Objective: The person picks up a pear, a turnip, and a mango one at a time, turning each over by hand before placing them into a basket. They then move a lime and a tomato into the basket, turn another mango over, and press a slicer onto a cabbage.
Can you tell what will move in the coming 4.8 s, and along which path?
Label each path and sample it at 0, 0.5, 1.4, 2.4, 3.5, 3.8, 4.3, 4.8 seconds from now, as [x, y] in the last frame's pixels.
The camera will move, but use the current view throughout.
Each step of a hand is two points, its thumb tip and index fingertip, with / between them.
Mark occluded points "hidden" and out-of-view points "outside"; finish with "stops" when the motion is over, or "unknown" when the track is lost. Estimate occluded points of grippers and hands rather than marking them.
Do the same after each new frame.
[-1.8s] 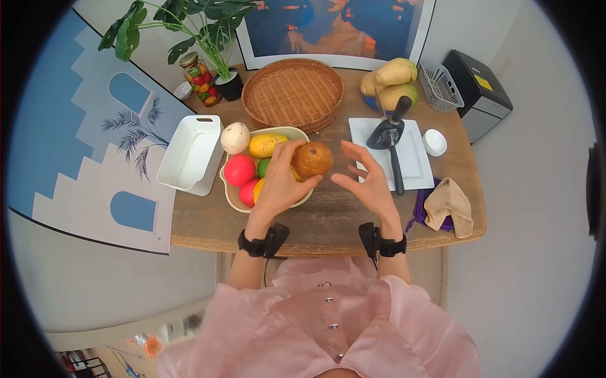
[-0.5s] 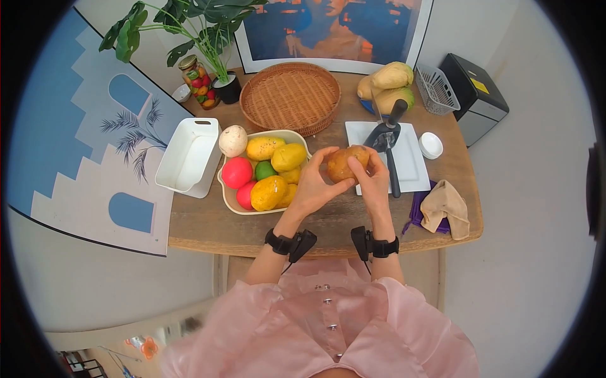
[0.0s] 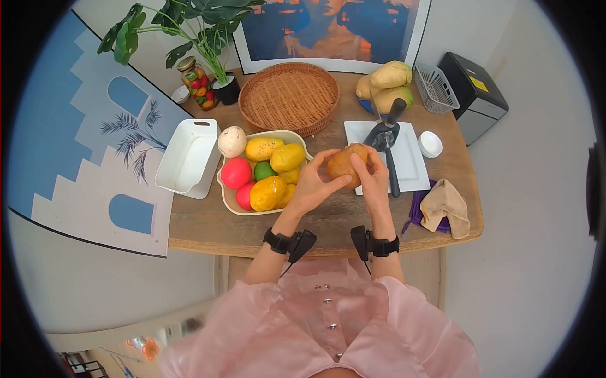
brown pear: [347, 164] [348, 164] [344, 165] [343, 154] [333, 154] [339, 154] stops
left hand: [348, 178]/[339, 152] [348, 176]/[339, 153] [342, 169]/[339, 149] [337, 169]/[328, 140] [316, 151]/[330, 155] [327, 155]/[329, 148] [325, 157]/[327, 147] [318, 153]/[331, 160]
right hand: [353, 154]/[353, 146] [355, 153]/[354, 146] [363, 150]/[356, 141] [357, 152]/[353, 138] [335, 169]/[346, 136] [334, 164]/[347, 135] [338, 164]/[350, 134] [338, 164]/[351, 131]

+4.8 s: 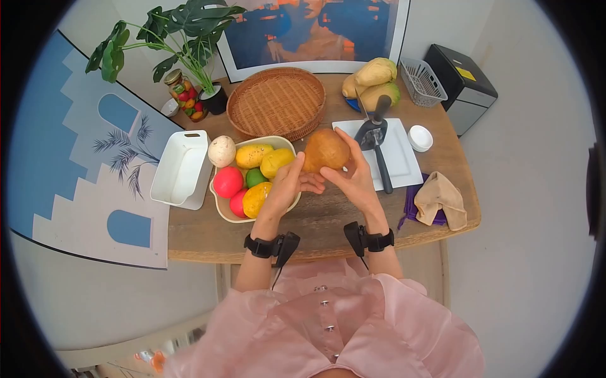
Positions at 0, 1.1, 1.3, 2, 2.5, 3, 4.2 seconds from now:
brown pear: [326, 151] [310, 124] [303, 113] [252, 81] stops
white turnip: [223, 151] [215, 147] [218, 148] [251, 136] [266, 137] [271, 133] [268, 131]
left hand: [305, 157]/[319, 162] [223, 155]/[217, 144] [221, 156]/[205, 139] [261, 152]/[248, 125] [271, 156]/[252, 117] [264, 145]/[257, 117] [262, 138]/[261, 116]
right hand: [324, 166]/[335, 131] [307, 120]/[319, 110] [304, 108]/[315, 102] [261, 131]/[263, 107] [279, 127]/[271, 120] [279, 139]/[286, 110] [280, 133]/[281, 111]

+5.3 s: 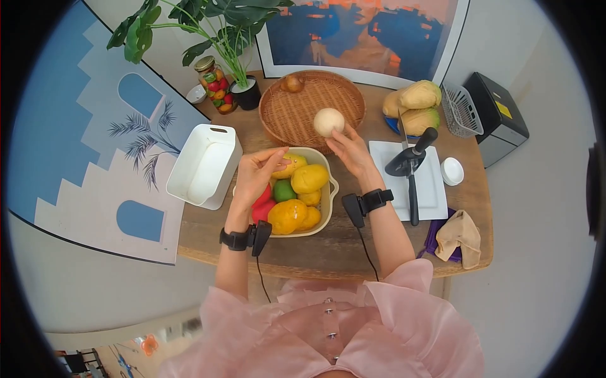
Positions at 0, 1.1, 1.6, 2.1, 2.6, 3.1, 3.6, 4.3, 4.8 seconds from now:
white turnip: [329, 122] [304, 97] stops
pale yellow mango with a dark spot: [310, 179] [308, 165] [311, 161] [318, 168] [325, 177] [359, 169] [372, 158] [337, 150] [338, 150]
left hand: [280, 152]/[286, 148] [299, 167]/[291, 152] [304, 162]/[301, 151] [312, 183]/[303, 146] [321, 185]/[313, 157] [354, 168]/[343, 155] [364, 158]/[358, 147] [316, 146]/[337, 143] [323, 147]/[336, 139]
right hand: [334, 129]/[340, 123] [308, 180]/[311, 156] [310, 178]/[318, 149] [326, 170]/[322, 157] [343, 171]/[324, 170] [366, 171]/[363, 160] [370, 157]/[376, 151] [350, 137]/[340, 140] [334, 152]/[345, 139]

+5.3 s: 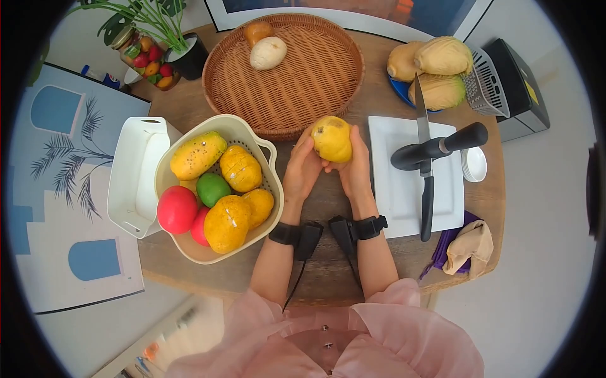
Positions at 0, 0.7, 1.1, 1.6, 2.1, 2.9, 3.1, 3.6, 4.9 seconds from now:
pale yellow mango with a dark spot: [332, 139] [324, 141] [327, 143] [332, 130] [334, 126] [276, 74] stops
glossy golden mango: [227, 224] [227, 224] [227, 224] [227, 224] [227, 224] [227, 224] [227, 224] [219, 234] [331, 152]
left hand: [303, 135]/[325, 122] [283, 136]/[316, 127] [291, 133]/[319, 120] [288, 128]/[321, 116] [289, 132]/[317, 117] [316, 140]/[330, 138] [321, 135]/[334, 134] [322, 135]/[335, 135] [313, 143]/[333, 126]
right hand: [355, 128]/[330, 126] [336, 145]/[320, 123] [358, 127]/[322, 142] [353, 123]/[343, 122] [342, 136]/[354, 109] [279, 183]/[281, 135] [246, 237]/[224, 192] [242, 246]/[215, 212] [357, 142]/[328, 143]

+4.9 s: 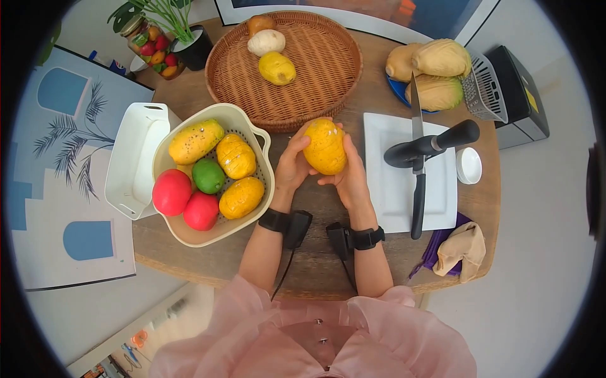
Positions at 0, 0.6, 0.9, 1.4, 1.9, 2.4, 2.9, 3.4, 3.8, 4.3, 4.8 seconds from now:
glossy golden mango: [325, 146] [324, 151] [333, 141] [336, 138] [340, 137] [339, 137] [338, 141] [336, 140] [339, 141] [339, 138] [343, 137]
left hand: [306, 133]/[327, 119] [304, 126]/[328, 124] [317, 132]/[328, 117] [312, 130]/[323, 116] [317, 129]/[327, 117] [318, 137]/[324, 116] [329, 138]/[328, 120] [327, 135]/[328, 118] [323, 135]/[329, 120] [318, 128]/[326, 118] [322, 139]/[328, 117]
right hand: [349, 135]/[322, 135] [328, 148]/[331, 135] [329, 148]/[345, 125] [329, 148]/[351, 126] [332, 149]/[358, 127] [339, 145]/[360, 130] [338, 146]/[360, 131] [330, 149]/[354, 129] [339, 144]/[358, 128] [337, 146]/[360, 127] [340, 145]/[368, 126]

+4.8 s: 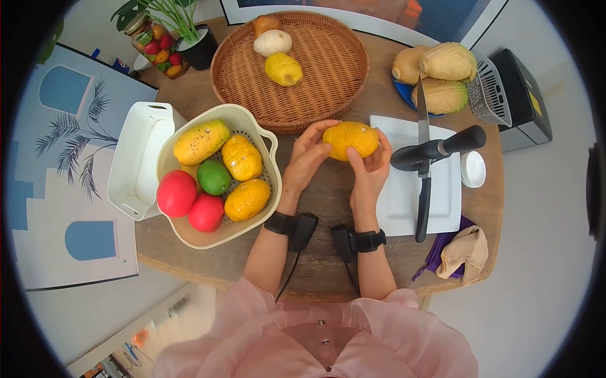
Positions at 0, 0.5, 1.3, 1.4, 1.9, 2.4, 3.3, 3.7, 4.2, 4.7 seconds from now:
glossy golden mango: [350, 140] [345, 144] [341, 150] [340, 148] [341, 142] [342, 142] [337, 145] [333, 152] [329, 151] [326, 149]
right hand: [348, 149]/[375, 129] [349, 150]/[367, 132] [339, 155]/[357, 135] [341, 151]/[358, 133] [341, 152]/[361, 132] [342, 157]/[360, 131] [346, 152]/[356, 132] [338, 154]/[352, 132] [334, 153]/[349, 131] [312, 166]/[344, 127]

